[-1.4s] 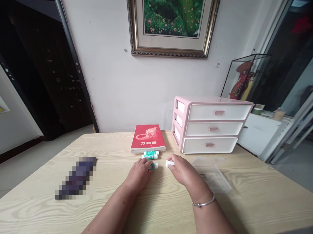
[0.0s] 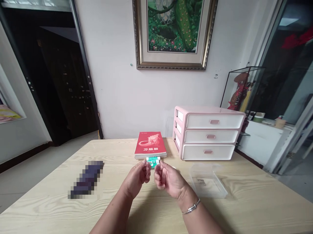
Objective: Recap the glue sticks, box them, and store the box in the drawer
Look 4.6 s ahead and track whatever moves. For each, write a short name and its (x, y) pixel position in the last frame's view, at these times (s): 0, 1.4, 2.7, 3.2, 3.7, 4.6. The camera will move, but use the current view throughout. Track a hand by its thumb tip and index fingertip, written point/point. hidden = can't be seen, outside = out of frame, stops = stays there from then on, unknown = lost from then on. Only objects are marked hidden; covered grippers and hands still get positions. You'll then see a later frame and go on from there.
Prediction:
left hand: (147, 160)/(150, 169) (118, 141)/(121, 177) (126, 147)/(128, 176) (121, 146)/(125, 178) (107, 141)/(117, 171) (114, 142)/(122, 172)
right hand: (160, 160)/(156, 170) (170, 142)/(166, 169) (167, 145)/(165, 172) (170, 144)/(167, 173) (181, 140)/(178, 168) (186, 143)/(181, 168)

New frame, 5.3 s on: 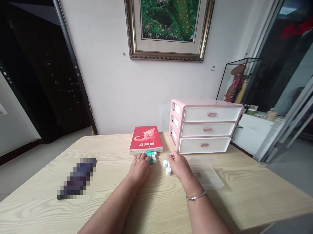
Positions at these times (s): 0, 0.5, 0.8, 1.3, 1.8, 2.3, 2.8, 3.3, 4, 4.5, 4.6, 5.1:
green and white glue stick: (150, 161) (151, 163) (151, 162) (148, 168) (147, 167) (146, 170) (147, 171) (147, 171) (147, 171) (150, 169) stops
small white glue cap: (165, 163) (166, 164) (166, 164) (164, 163) (156, 161) (153, 164) (152, 168) stops
left hand: (149, 166)/(152, 160) (152, 166)/(151, 163) (151, 165)/(151, 163) (152, 172)/(153, 165) (150, 172)/(151, 167) (151, 172)/(151, 171) (151, 173)/(152, 173) (153, 173)/(154, 173) (151, 173)/(154, 171) (151, 173)/(153, 167) stops
right hand: (169, 155)/(169, 159) (167, 171)/(168, 169) (166, 173)/(168, 168) (163, 164)/(163, 163) (156, 162)/(155, 158) (154, 166)/(152, 160) (152, 164)/(153, 165) (152, 166)/(152, 168) (152, 165)/(152, 168) (153, 161)/(154, 171) (153, 160)/(156, 172) (153, 162)/(153, 168)

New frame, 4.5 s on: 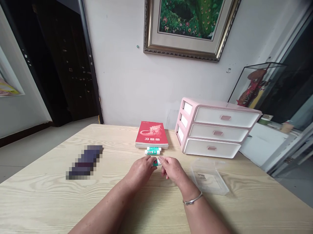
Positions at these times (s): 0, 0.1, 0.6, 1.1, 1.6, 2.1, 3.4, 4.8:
green and white glue stick: (155, 163) (155, 163) (155, 163) (150, 162) (143, 163) (145, 166) (205, 177) (207, 176)
green and white glue stick: (152, 152) (152, 152) (152, 152) (152, 152) (152, 152) (152, 152) (152, 152) (155, 158)
small white glue cap: (159, 162) (159, 162) (159, 162) (154, 157) (146, 156) (147, 157) (198, 174) (198, 173)
small white glue cap: hidden hidden hidden hidden hidden (169, 161) (169, 161) (161, 150)
left hand: (155, 167)/(158, 162) (155, 168)/(158, 163) (155, 167)/(157, 163) (154, 159)/(155, 164) (147, 153)/(144, 168) (147, 152)/(148, 162) (153, 160)/(151, 166) (153, 163)/(154, 157)
right hand: (158, 156)/(158, 166) (159, 155)/(160, 167) (158, 157)/(157, 163) (164, 151)/(158, 157) (156, 158)/(153, 163) (148, 164)/(145, 160) (207, 178)/(205, 178) (161, 150)/(160, 146)

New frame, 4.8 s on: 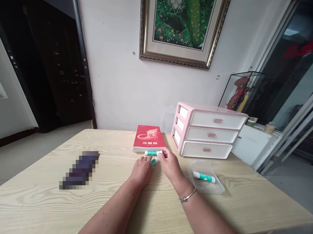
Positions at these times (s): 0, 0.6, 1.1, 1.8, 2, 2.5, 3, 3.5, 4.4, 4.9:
small white glue cap: (160, 153) (163, 156) (162, 156) (160, 158) (160, 159) (158, 160) (157, 161) (157, 162) (156, 163) (157, 165)
left hand: (152, 167)/(153, 161) (151, 160)/(151, 160) (155, 161)/(154, 164) (155, 167)/(156, 164) (156, 167)/(156, 163) (156, 168)/(156, 166) (155, 168)/(155, 167) (156, 169)/(156, 169) (155, 169)/(155, 172) (156, 171)/(158, 166)
right hand: (160, 153)/(159, 149) (165, 154)/(163, 151) (164, 156)/(162, 151) (162, 160)/(159, 152) (162, 160)/(159, 153) (160, 161)/(158, 154) (158, 162)/(156, 155) (157, 162)/(155, 157) (156, 164)/(154, 162) (156, 162)/(158, 167)

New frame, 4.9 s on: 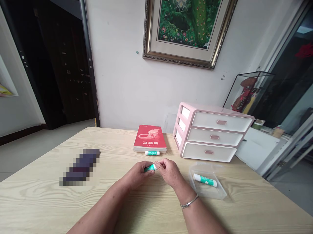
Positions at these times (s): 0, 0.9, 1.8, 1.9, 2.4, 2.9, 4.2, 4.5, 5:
green and white glue stick: (151, 168) (151, 167) (154, 169) (153, 169) (141, 166) (135, 164) (178, 170) (206, 180) (202, 179)
small white glue cap: (197, 177) (197, 177) (197, 177) (197, 177) (197, 177) (197, 177) (173, 166) (198, 178) (200, 190)
small white glue cap: (156, 166) (157, 164) (159, 167) (158, 167) (144, 159) (136, 156) hidden hidden hidden
left hand: (155, 172)/(158, 167) (152, 171)/(153, 171) (154, 174)/(155, 169) (155, 174)/(157, 169) (144, 152)/(145, 167) (136, 151)/(137, 165) (148, 157)/(152, 152) (152, 161)/(155, 159) (151, 162)/(152, 164)
right hand: (155, 162)/(157, 168) (156, 160)/(156, 163) (157, 158)/(160, 169) (157, 158)/(159, 169) (160, 156)/(161, 167) (160, 158)/(161, 168) (176, 172)/(173, 163) (206, 185)/(204, 182) (199, 175)/(195, 173)

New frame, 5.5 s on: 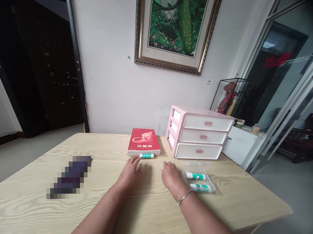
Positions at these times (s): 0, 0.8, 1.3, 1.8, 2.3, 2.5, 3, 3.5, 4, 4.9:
green and white glue stick: (147, 156) (141, 160) (140, 166) (143, 165) (145, 166) (145, 166) (144, 168) stops
left hand: (139, 168)/(142, 158) (135, 168)/(139, 157) (139, 168)/(140, 166) (145, 169)/(147, 165) (148, 169)/(148, 170) (148, 170)/(147, 171) (147, 172)/(145, 174) (148, 173)/(146, 175) (148, 172)/(144, 177) (148, 174)/(149, 175)
right hand: (165, 170)/(163, 165) (154, 164)/(148, 161) (153, 164)/(151, 159) (156, 159)/(153, 154) (154, 161)/(152, 155) (153, 162)/(151, 155) (151, 166)/(148, 158) (149, 166)/(147, 162) (149, 166)/(146, 162) (149, 163)/(151, 169)

